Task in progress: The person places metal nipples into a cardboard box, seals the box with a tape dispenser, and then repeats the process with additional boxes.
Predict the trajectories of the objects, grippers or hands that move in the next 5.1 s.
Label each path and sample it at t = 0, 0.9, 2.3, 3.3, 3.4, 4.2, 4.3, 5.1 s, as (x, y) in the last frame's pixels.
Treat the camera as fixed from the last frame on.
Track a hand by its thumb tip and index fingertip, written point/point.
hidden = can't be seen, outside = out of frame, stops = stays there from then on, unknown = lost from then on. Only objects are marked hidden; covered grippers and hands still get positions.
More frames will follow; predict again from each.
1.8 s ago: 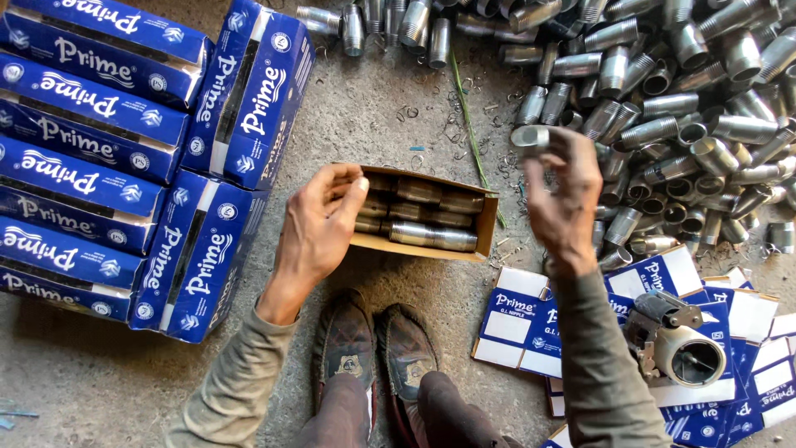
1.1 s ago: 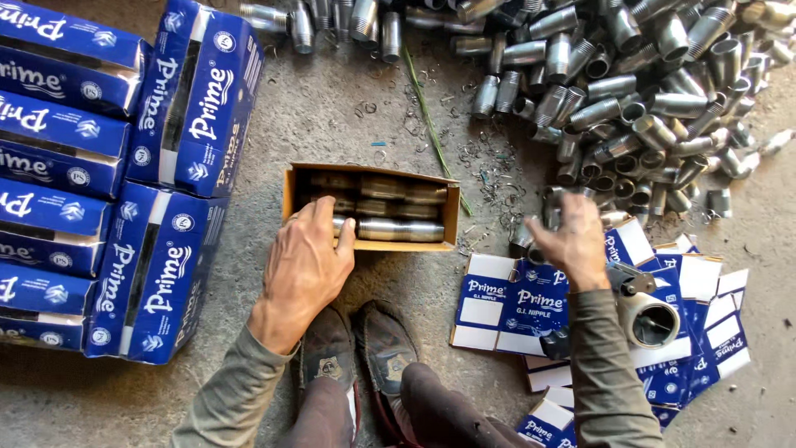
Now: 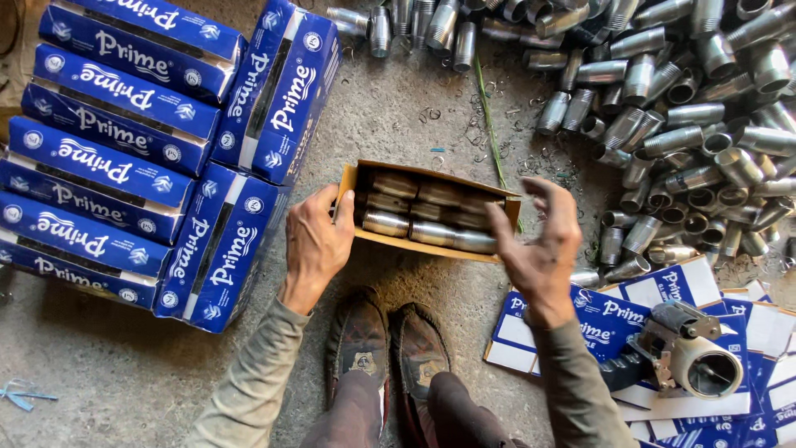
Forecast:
blue Prime cardboard box of nipples: (430, 212) (412, 194) (414, 200) (410, 178) (410, 180) (417, 187) (420, 184) (413, 188)
handheld tape dispenser: (678, 353) (678, 353) (678, 353) (678, 353) (678, 353) (678, 353) (678, 353) (697, 256)
left hand: (350, 196)/(347, 205) (382, 157)/(369, 110) (376, 216)/(417, 177) (420, 213)/(414, 154) (428, 203)/(416, 154) (452, 207)/(417, 144) (453, 205)/(419, 143) (449, 209)/(408, 139)
right hand: (475, 215)/(506, 188) (431, 243)/(492, 174) (400, 268)/(443, 192) (419, 211)/(440, 183) (420, 214)/(439, 190) (461, 237)/(471, 229) (519, 264)/(528, 255) (640, 288)/(642, 293)

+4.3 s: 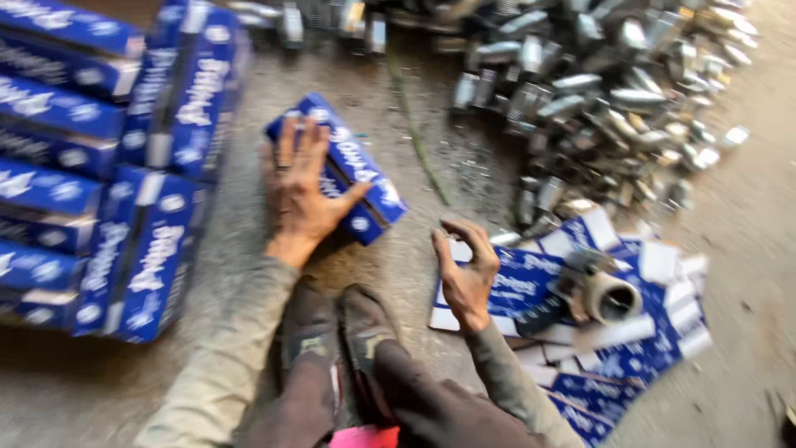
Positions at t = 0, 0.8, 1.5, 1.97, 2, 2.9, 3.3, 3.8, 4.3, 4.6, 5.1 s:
blue Prime cardboard box of nipples: (336, 168) (329, 173) (324, 180) (327, 183) (326, 183) (331, 173) (330, 177) (328, 173) (329, 174) (327, 167) (334, 170)
handheld tape dispenser: (590, 292) (577, 203) (229, 15) (235, 54) (234, 56) (439, 267) (432, 260) (440, 262) (429, 255) (443, 247) (591, 296)
left hand: (370, 184)/(328, 128) (367, 188)/(317, 125) (363, 185)/(307, 124) (364, 183)/(309, 129) (364, 183)/(309, 130) (382, 194)/(376, 157) (382, 221)/(384, 174) (378, 233)/(388, 184) (384, 237)/(392, 187) (392, 235)/(392, 182) (403, 209)/(375, 144)
right hand: (435, 231)/(443, 222) (540, 238)/(544, 243) (272, 93)/(292, 71) (307, 134)/(328, 111) (307, 137)/(328, 114) (439, 317)/(445, 309) (424, 304)/(429, 292) (431, 311)/(440, 305) (427, 308)/(435, 302) (437, 303)/(446, 302) (558, 309)/(554, 320)

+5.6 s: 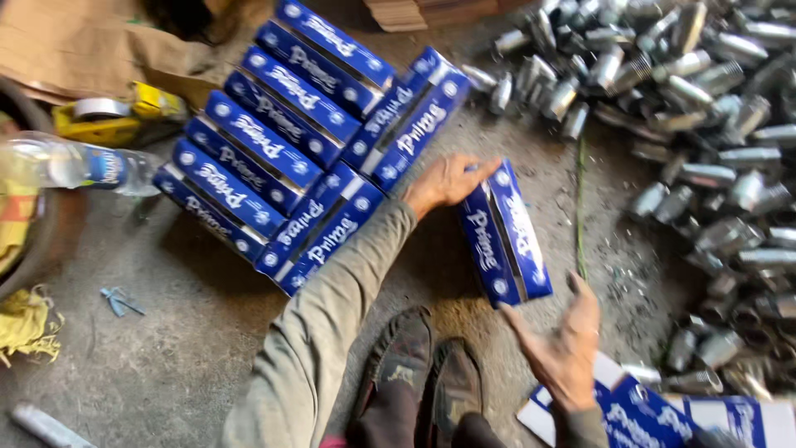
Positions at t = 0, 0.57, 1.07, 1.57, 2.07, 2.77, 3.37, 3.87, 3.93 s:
blue Prime cardboard box of nipples: (504, 233) (516, 197) (501, 85) (575, 127) (554, 23) outside outside outside outside
tied bundle of flat cartons: (429, 12) (429, 12) outside outside outside stops
left hand: (500, 162)/(485, 175) (387, 189)/(384, 172) outside outside (349, 20)/outside (341, 36)/(309, 3) (341, 30)/(309, 0) (338, 26)/outside (338, 25)/outside
right hand: (513, 305)/(572, 276) (502, 222)/(565, 165) (499, 125)/(566, 46) (560, 165)/(629, 94) (545, 74)/outside (364, 11)/outside (368, 23)/outside (365, 18)/outside (364, 17)/outside

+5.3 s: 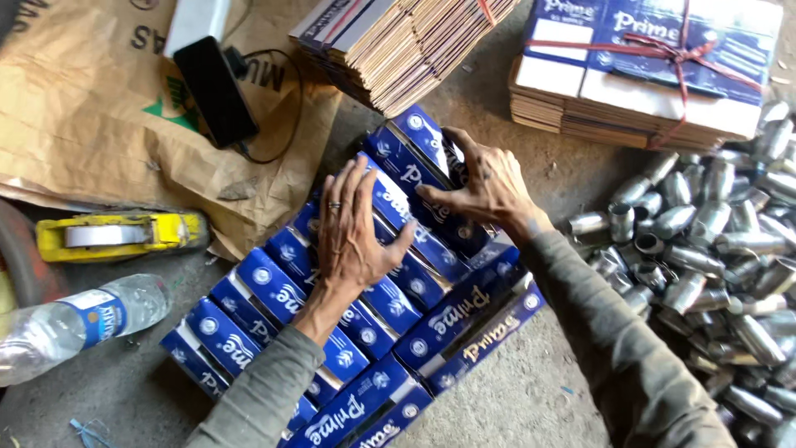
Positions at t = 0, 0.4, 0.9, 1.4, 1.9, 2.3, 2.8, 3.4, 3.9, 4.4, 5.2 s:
blue Prime cardboard box of nipples: (429, 172) (440, 179) (435, 175) (436, 182) (444, 182) (437, 172) (430, 171) stops
sealed blue Prime box: (473, 324) (473, 324) (473, 324) (473, 324) (473, 324) (469, 315) (477, 315) (473, 297) (480, 279) (483, 273) (486, 270)
left hand: (417, 221)/(375, 169) (422, 222)/(378, 165) (421, 225)/(382, 172) (422, 222)/(379, 167) (404, 133)/(364, 96) (425, 140)/(374, 128) (467, 414)/(461, 319) (486, 356)/(507, 292) (500, 332)/(523, 274) (509, 327)/(531, 272) (510, 329)/(533, 285)
right hand: (420, 197)/(444, 135) (434, 200)/(456, 143) (429, 192)/(454, 143) (461, 209)/(479, 155) (547, 349)/(553, 305) (535, 308)/(554, 286) (509, 312)/(552, 284) (544, 282)/(547, 267) (548, 259)/(551, 256) (564, 260)/(558, 252) (585, 285)/(593, 277)

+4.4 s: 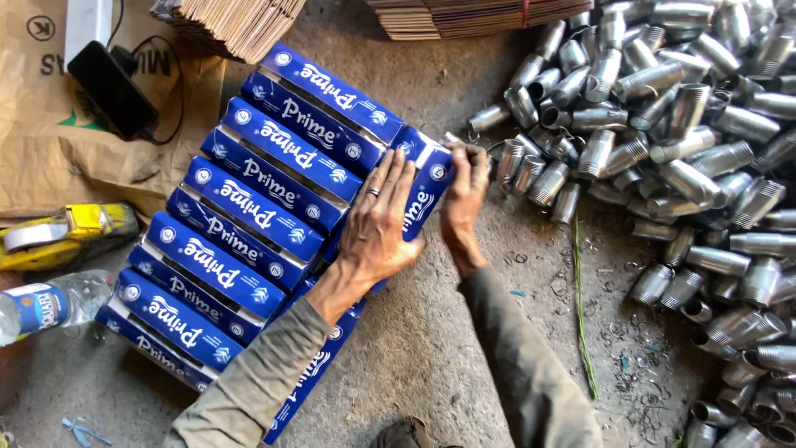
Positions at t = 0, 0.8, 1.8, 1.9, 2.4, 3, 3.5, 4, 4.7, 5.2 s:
blue and white folding Prime carton: hidden hidden outside outside outside outside (619, 404) (513, 354) (642, 380) (498, 415)
sealed blue Prime box: (400, 197) (397, 188) (384, 176) (391, 176) (381, 186) stops
left hand: (416, 232)/(412, 166) (417, 233)/(413, 175) (385, 258)/(411, 223) (388, 260)/(413, 226) (452, 357)/(463, 315) outside (486, 392)/(489, 395) (422, 350)/(416, 334) (434, 362)/(428, 349) (577, 309)/(515, 242)
right hand: (462, 155)/(460, 152) (496, 178)/(499, 166) outside outside outside outside outside outside/(550, 429) outside/(649, 439) outside/(505, 391)

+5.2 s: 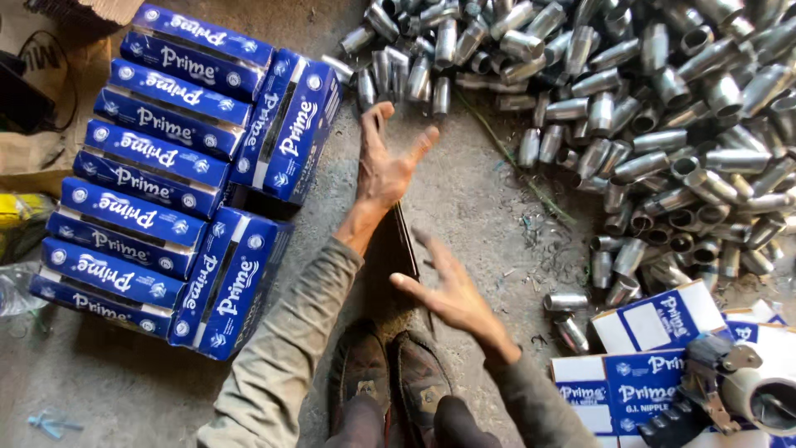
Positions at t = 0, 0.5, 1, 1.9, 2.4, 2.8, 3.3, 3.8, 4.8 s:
handheld tape dispenser: (734, 388) (734, 388) (734, 388) (734, 388) (734, 388) (734, 388) (756, 397) (505, 59) (408, 136)
blue and white folding Prime carton: (400, 243) (388, 209) (423, 202) (415, 205) (414, 195) (420, 193) (404, 189) (419, 202) (397, 216)
left hand: (435, 135)/(384, 106) (395, 151)/(350, 124) (407, 163)/(389, 148) (423, 144)/(383, 107) (410, 156)/(369, 141) (401, 157)/(343, 148) (403, 155)/(344, 150) (416, 158)/(363, 145) (366, 158)/(354, 143)
right hand: (399, 281)/(412, 235) (415, 256)/(420, 216) (449, 191)/(451, 162) (412, 254)/(416, 211) (420, 239)/(415, 214) (474, 267)/(487, 238) (690, 386)/(694, 404) (481, 155)/(492, 146) (415, 228)/(429, 214)

